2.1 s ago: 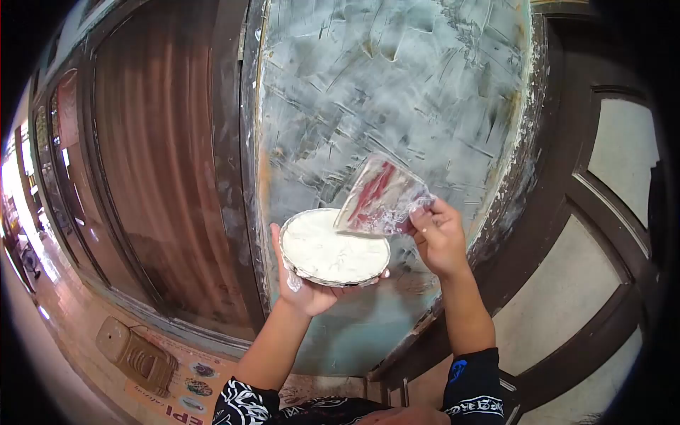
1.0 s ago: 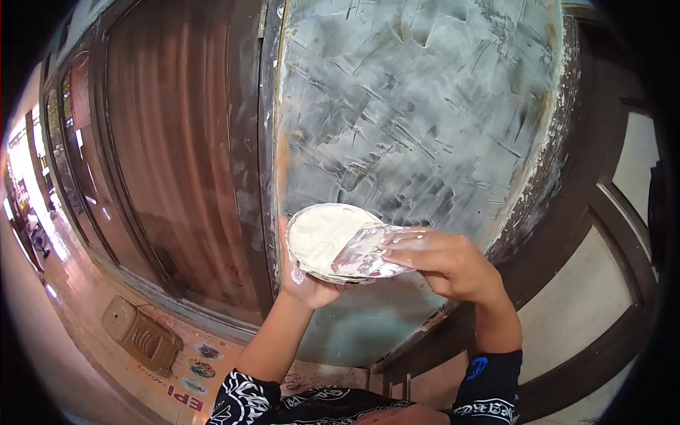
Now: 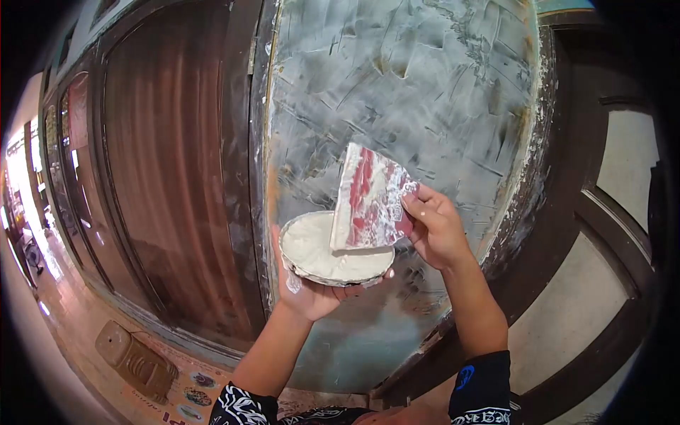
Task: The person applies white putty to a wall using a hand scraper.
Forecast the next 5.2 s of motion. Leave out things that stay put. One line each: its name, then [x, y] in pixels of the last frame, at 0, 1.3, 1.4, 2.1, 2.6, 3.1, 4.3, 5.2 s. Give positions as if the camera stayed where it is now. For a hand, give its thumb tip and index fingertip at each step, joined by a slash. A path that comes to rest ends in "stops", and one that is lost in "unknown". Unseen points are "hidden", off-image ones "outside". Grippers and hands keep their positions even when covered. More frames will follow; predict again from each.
round tub of white putty: [336, 250] [221, 165] [214, 160] [203, 170] [200, 179] [202, 177] [204, 186] [268, 248]
red putty-smeared hand scraper: [372, 202] outside outside outside outside outside outside [385, 147]
left hand: [272, 225]/[350, 214] [156, 160]/[230, 134] [154, 153]/[228, 127] [146, 163]/[205, 138] [144, 173]/[203, 148] [147, 168]/[209, 145] [145, 179]/[211, 154] [204, 234]/[269, 212]
right hand: [406, 195]/[391, 190] outside outside outside outside outside outside [418, 173]/[411, 158]

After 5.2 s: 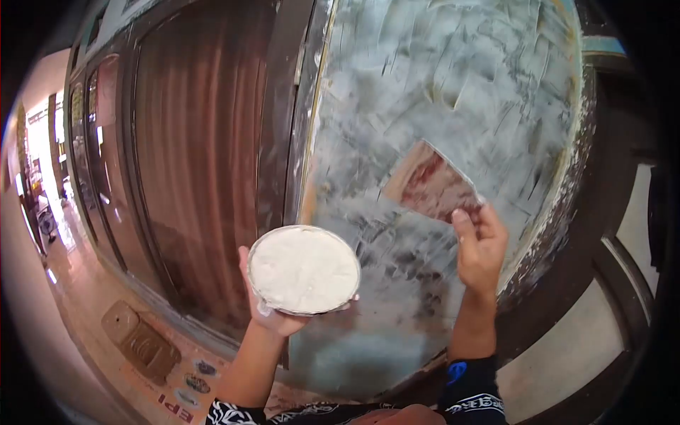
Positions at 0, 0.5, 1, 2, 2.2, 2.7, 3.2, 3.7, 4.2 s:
round tub of white putty: [304, 270] [365, 326] [375, 343] [358, 346] [352, 350] [342, 346] [315, 334] [280, 336] [262, 337]
red putty-smeared hand scraper: [431, 185] [427, 282] [420, 312] [425, 353] [415, 344] [401, 330] [390, 315] [373, 323] [350, 348]
left hand: [239, 249]/[308, 233] [309, 307]/[369, 291] [322, 326]/[378, 311] [301, 335]/[354, 316] [294, 337]/[344, 317] [283, 332]/[345, 313] [258, 312]/[320, 301] [227, 317]/[280, 304] [210, 315]/[265, 308]
right hand: [459, 216]/[454, 200] [443, 304]/[441, 292] [435, 327]/[432, 315] [443, 361]/[445, 354] [434, 361]/[430, 354] [427, 349]/[414, 344] [409, 345]/[396, 336] [393, 351]/[386, 337] [374, 381]/[365, 366]

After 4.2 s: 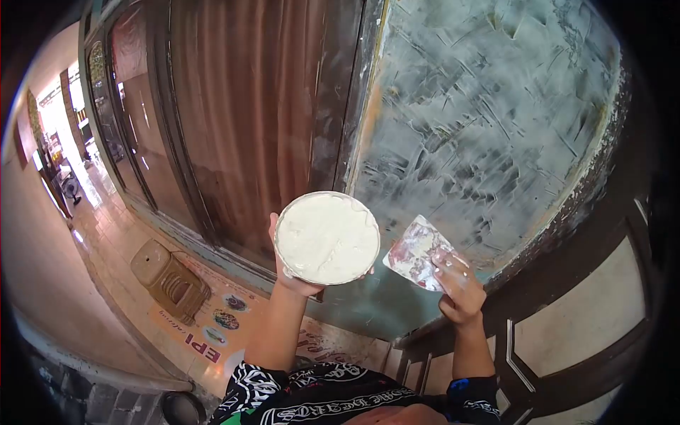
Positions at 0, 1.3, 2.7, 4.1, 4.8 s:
round tub of white putty: [327, 238] [348, 232] [361, 233] [483, 222] [480, 217]
red putty-smeared hand scraper: [420, 254] [362, 239] [398, 244] [525, 183] hidden
left hand: [269, 215]/[334, 203] [299, 206]/[358, 201] [310, 205]/[367, 202] [442, 186]/[493, 193] [441, 185]/[487, 191]
right hand: [440, 294]/[435, 273] [409, 272]/[378, 249] [439, 278]/[410, 255] [546, 198]/[540, 181] unknown

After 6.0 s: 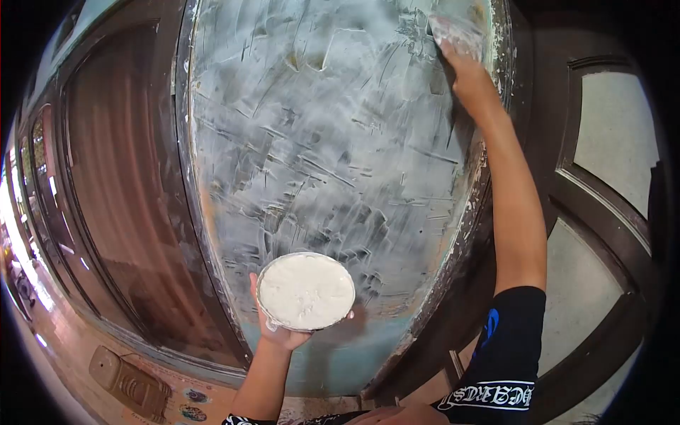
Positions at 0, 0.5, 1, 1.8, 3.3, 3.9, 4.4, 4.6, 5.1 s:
round tub of white putty: [306, 291] [299, 296] [292, 300] [271, 309] hidden [280, 319] [291, 318] [284, 310] [288, 300]
red putty-smeared hand scraper: [457, 37] [451, 65] [452, 54] [446, 132] [429, 60] [398, 192] [412, 203] [437, 139] [450, 93]
left hand: [249, 274]/[308, 259] [243, 279]/[297, 262] [236, 285]/[293, 268] [214, 292]/[271, 276] unknown
right hand: [463, 75]/[444, 42] [456, 106]/[439, 75] [462, 95]/[445, 60] [456, 176]/[446, 139] [434, 98]/[421, 72] [428, 179]/[420, 171] [438, 200]/[426, 186] [457, 130]/[462, 136] [461, 75]/[467, 72]

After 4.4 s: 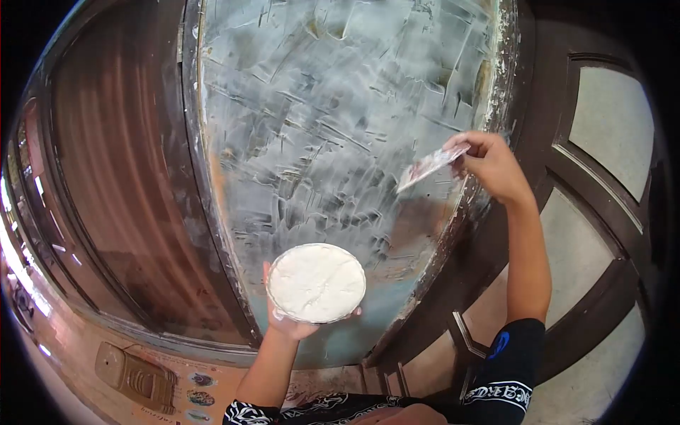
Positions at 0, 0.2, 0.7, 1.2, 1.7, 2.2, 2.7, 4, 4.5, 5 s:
round tub of white putty: [317, 283] [313, 274] [313, 264] [316, 253] [329, 243] [329, 240] [321, 237] [307, 237] [304, 236] [301, 237]
red putty-smeared hand scraper: [431, 166] [452, 109] [458, 69] [459, 70] [452, 80] [466, 50] [475, 32] [442, 143] [457, 92] [461, 64]
left hand: [261, 263]/[325, 249] [251, 249]/[318, 234] [251, 255]/[303, 229] [256, 247]/[300, 220] [271, 230]/[322, 209] [270, 226]/[328, 206] [261, 226]/[309, 202] [245, 226]/[301, 201] [243, 227]/[293, 202] [243, 228]/[292, 205]
right hand: [455, 164]/[444, 151] [471, 103]/[474, 108] [469, 53]/[474, 51] [475, 58]/[474, 53] [468, 71]/[473, 65] [480, 41]/[483, 39] [489, 28]/[491, 25] [457, 125]/[459, 114] [478, 76]/[481, 69] [468, 52]/[472, 48]

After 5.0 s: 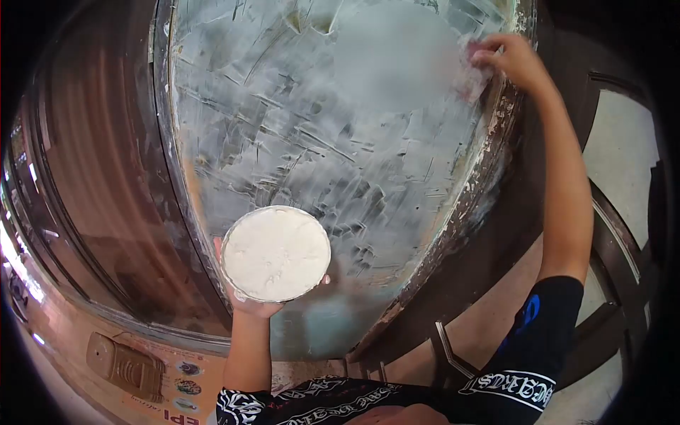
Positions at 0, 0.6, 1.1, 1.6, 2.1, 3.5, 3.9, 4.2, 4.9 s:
round tub of white putty: [275, 254] [274, 252] [270, 256] [265, 255] [267, 260] [241, 353] [228, 348] [226, 353] [247, 365]
red putty-smeared hand scraper: [467, 68] [442, 121] [416, 167] hidden hidden [284, 281] [251, 317] [250, 319] [228, 340]
left hand: [215, 244]/[267, 218] [214, 240]/[268, 217] [210, 246]/[264, 221] [205, 245]/[259, 217] [204, 253]/[257, 223] [192, 330]/[241, 320] [182, 324]/[232, 314] [180, 331]/[229, 319] [197, 321]/[243, 313]
right hand: [477, 56]/[483, 52] [470, 91]/[475, 81] [434, 160]/[438, 147] [465, 99]/[471, 93] [510, 39]/[504, 42] [300, 273]/[291, 269] [256, 290]/[252, 294] [253, 294]/[251, 299] [211, 311]/[223, 317]

